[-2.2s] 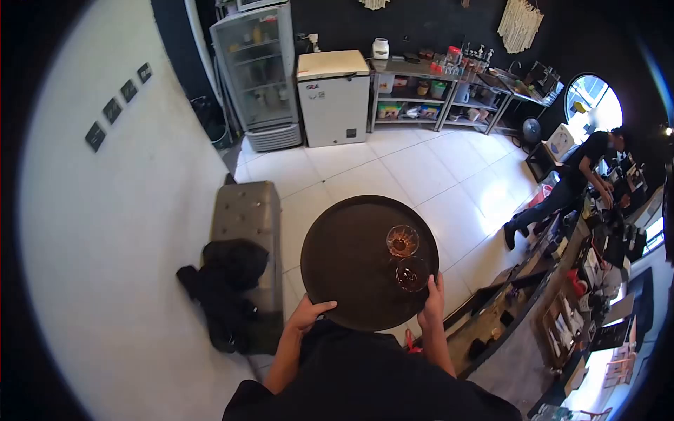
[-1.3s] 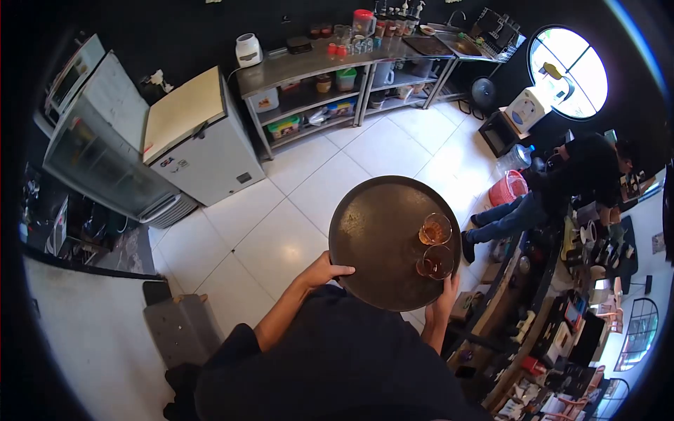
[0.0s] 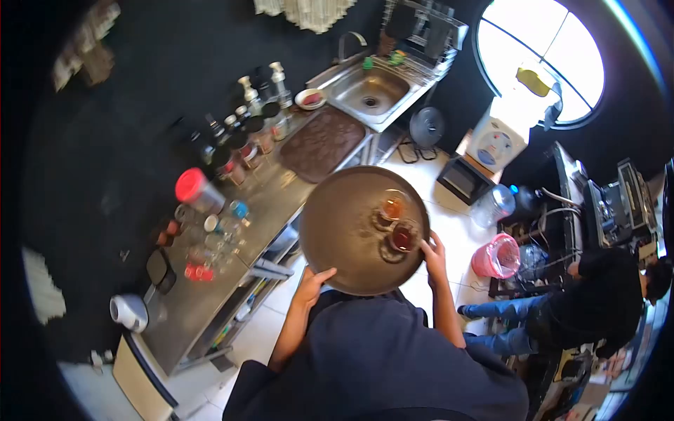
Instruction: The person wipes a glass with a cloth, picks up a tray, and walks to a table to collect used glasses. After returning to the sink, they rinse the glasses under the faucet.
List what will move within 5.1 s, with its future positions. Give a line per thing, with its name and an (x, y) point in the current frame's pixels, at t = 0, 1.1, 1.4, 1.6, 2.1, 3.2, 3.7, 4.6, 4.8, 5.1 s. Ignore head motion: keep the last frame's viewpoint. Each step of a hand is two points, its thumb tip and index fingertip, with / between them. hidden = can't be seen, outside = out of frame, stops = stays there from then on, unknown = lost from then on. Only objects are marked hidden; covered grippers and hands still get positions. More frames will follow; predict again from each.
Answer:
round brown serving tray: (364, 230) (325, 173) (324, 175) (326, 170) (326, 172) (329, 153) (329, 153) (329, 153) (329, 153) (324, 179)
small clear glass: (402, 238) (346, 151) (343, 151) (345, 145) (349, 138) (372, 96) (370, 114) (370, 103) stops
small clear glass: (392, 208) (332, 130) (329, 133) (331, 128) (331, 128) (331, 125) (331, 129) (380, 95) (386, 99) (386, 99)
left hand: (334, 270)/(333, 256) (331, 183)/(329, 189) (334, 187)/(336, 195) (333, 182)/(339, 193) (327, 182)/(334, 200) (352, 123)/(331, 112) (341, 123)/(324, 116) (380, 85)/(365, 78) (350, 119)/(329, 117) (331, 173)/(335, 193)
right hand: (422, 242)/(422, 232) (362, 138)/(361, 138) (359, 138)/(357, 135) (362, 138)/(357, 122) (345, 143)/(355, 129) (370, 99)/(377, 93) (373, 117)/(372, 109) (383, 90)/(376, 92) (389, 95)/(385, 97) (384, 100)/(387, 97)

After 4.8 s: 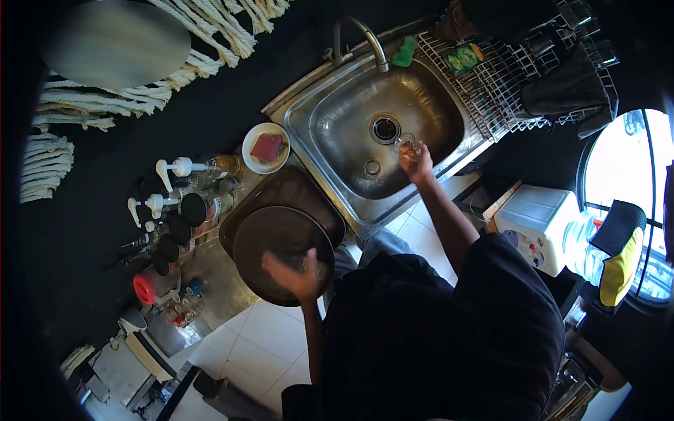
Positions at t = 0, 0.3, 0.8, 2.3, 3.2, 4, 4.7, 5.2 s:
round brown serving tray: (283, 256) (283, 255) (281, 258) (264, 380) outside outside outside outside
left hand: (308, 252)/(272, 254) (278, 301)/(287, 298) (286, 304)/(282, 295) (287, 408)/(288, 402) outside outside outside outside
right hand: (418, 143)/(409, 143) (409, 139)/(417, 132) (401, 150)/(406, 138) (261, 364)/(256, 356) outside outside outside outside

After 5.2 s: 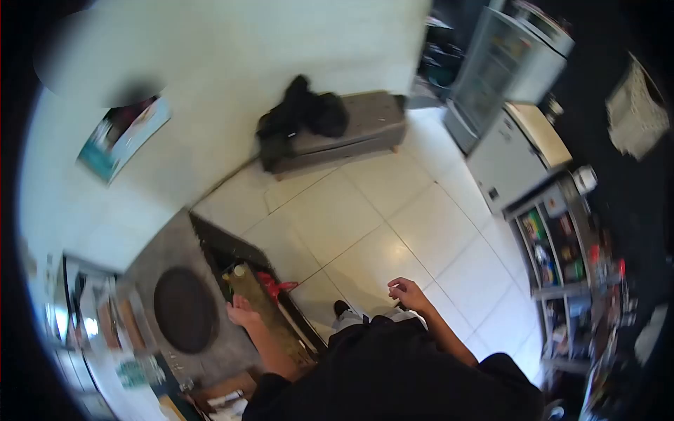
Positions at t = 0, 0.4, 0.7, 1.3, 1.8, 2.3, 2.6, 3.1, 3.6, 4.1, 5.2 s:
small clear glass: hidden hidden hidden hidden hidden (588, 371) (588, 371) (590, 368) (609, 366) stops
left hand: (226, 302)/(233, 296) (462, 279)/(461, 284) (544, 339)/(534, 343) (580, 322)/(578, 323) (585, 357)/(583, 357) (592, 365)/(590, 365) (595, 372)/(595, 371) (587, 374)/(591, 371) (611, 362)/(610, 362) stops
right hand: (391, 289)/(389, 285) (475, 310)/(468, 308) (538, 334)/(532, 331) (574, 358)/(571, 355) (558, 393)/(555, 392) (590, 389)/(588, 388) (593, 390)/(592, 389) (610, 371)/(608, 368) (614, 363)/(612, 363) (613, 370)/(612, 369) (609, 369)/(609, 367)

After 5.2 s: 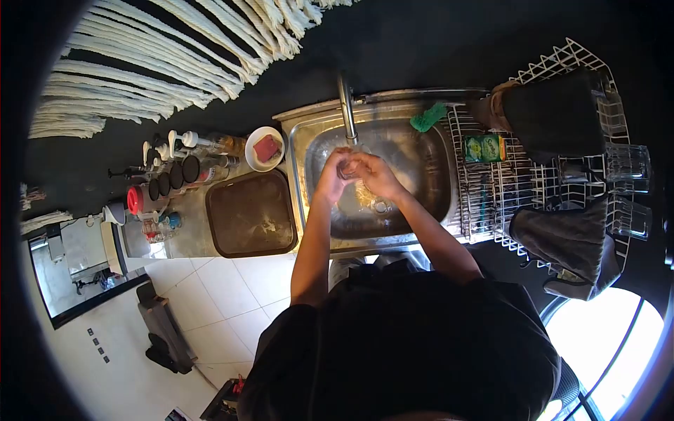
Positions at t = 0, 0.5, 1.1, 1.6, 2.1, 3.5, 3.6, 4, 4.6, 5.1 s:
small clear glass: (349, 168) (346, 171) (346, 183) (347, 202) (344, 207) stops
small clear glass: (380, 207) (380, 207) (379, 198) (378, 182) (375, 162) (331, 214) (324, 209) (341, 194) (371, 186) (380, 185)
dark pink sponge: (266, 147) (266, 147) (266, 147) (266, 147) (266, 147) (260, 136) (268, 138) (339, 184) (380, 191) (390, 191)
left hand: (341, 151)/(351, 155) (338, 156)/(346, 157) (353, 184)/(335, 176) (356, 200)/(345, 187) (376, 154)/(373, 160) (332, 223)/(314, 212) (326, 217)/(307, 209) (342, 206)/(324, 191) (379, 199)/(366, 182) (389, 201)/(379, 179)
right hand: (353, 167)/(346, 162) (352, 167)/(345, 167) (370, 196)/(375, 185) (386, 176)/(377, 178) (381, 152)/(370, 153) (258, 144)/(260, 130) (268, 134)/(267, 131) (346, 190)/(342, 186) (375, 180)/(372, 190) (386, 177)/(382, 186)

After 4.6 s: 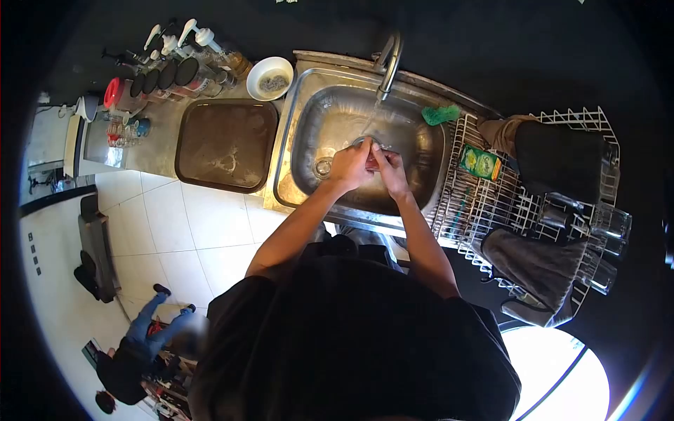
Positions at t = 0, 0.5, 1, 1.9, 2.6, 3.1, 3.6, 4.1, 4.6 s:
small clear glass: (324, 167) (324, 167) (324, 167) (324, 167) (324, 167) (324, 167) (324, 167) (339, 168) (356, 169)
small clear glass: (364, 154) (372, 157) (369, 150) (392, 167) (387, 154) (395, 169) (352, 157) (326, 128) (331, 131)
dark pink sponge: (374, 161) (382, 165) (399, 170) (397, 172) (400, 155) (398, 172) (395, 187) (380, 200) (383, 175)
left hand: (372, 167)/(366, 145) (378, 174)/(377, 149) (383, 154)/(376, 152) (402, 182)/(389, 176) (383, 140)/(386, 149) (391, 184)/(398, 177) (353, 170)/(359, 162) (332, 142)/(332, 135) (350, 158)/(351, 155)
right hand: (375, 148)/(367, 156) (385, 149)/(377, 157) (417, 164)/(405, 159) (398, 159)/(385, 154) (397, 147)/(389, 144) (409, 165)/(394, 159) (406, 180)/(392, 176) (393, 196)/(383, 189) (390, 174)/(390, 172)

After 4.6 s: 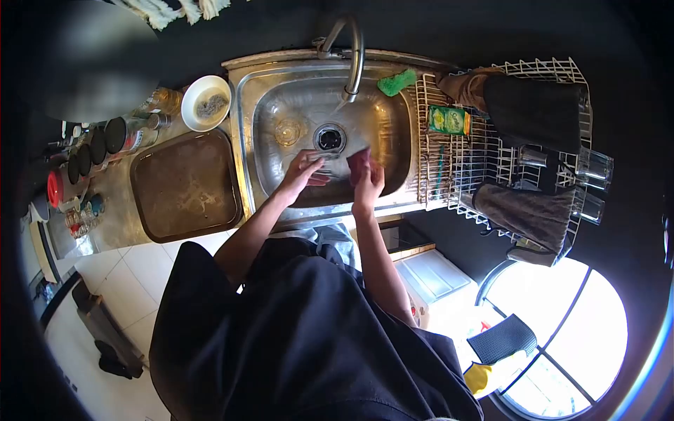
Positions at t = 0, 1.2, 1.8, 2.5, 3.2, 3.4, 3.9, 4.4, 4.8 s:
small clear glass: (330, 166) (336, 161) (317, 160) (312, 181) (273, 196) (274, 179) (312, 126) (331, 125) (326, 125)
dark pink sponge: (359, 164) hidden (325, 164) (321, 177) (226, 102) (203, 104) stops
left hand: (322, 161)/(321, 155) (325, 151)/(326, 157) (310, 146)/(311, 149) (317, 194)/(316, 169) (279, 209)/(263, 183) (285, 191)/(266, 168) (304, 106)/(322, 108) (325, 102)/(333, 115) (324, 106)/(336, 112)
right hand: (367, 162)/(366, 160) (319, 155)/(330, 165) (325, 142)/(318, 150) (322, 166)/(313, 169) (245, 111)/(245, 108) (278, 133)/(277, 137) (319, 123)/(318, 116) (330, 111)/(325, 119) (326, 125)/(323, 122)

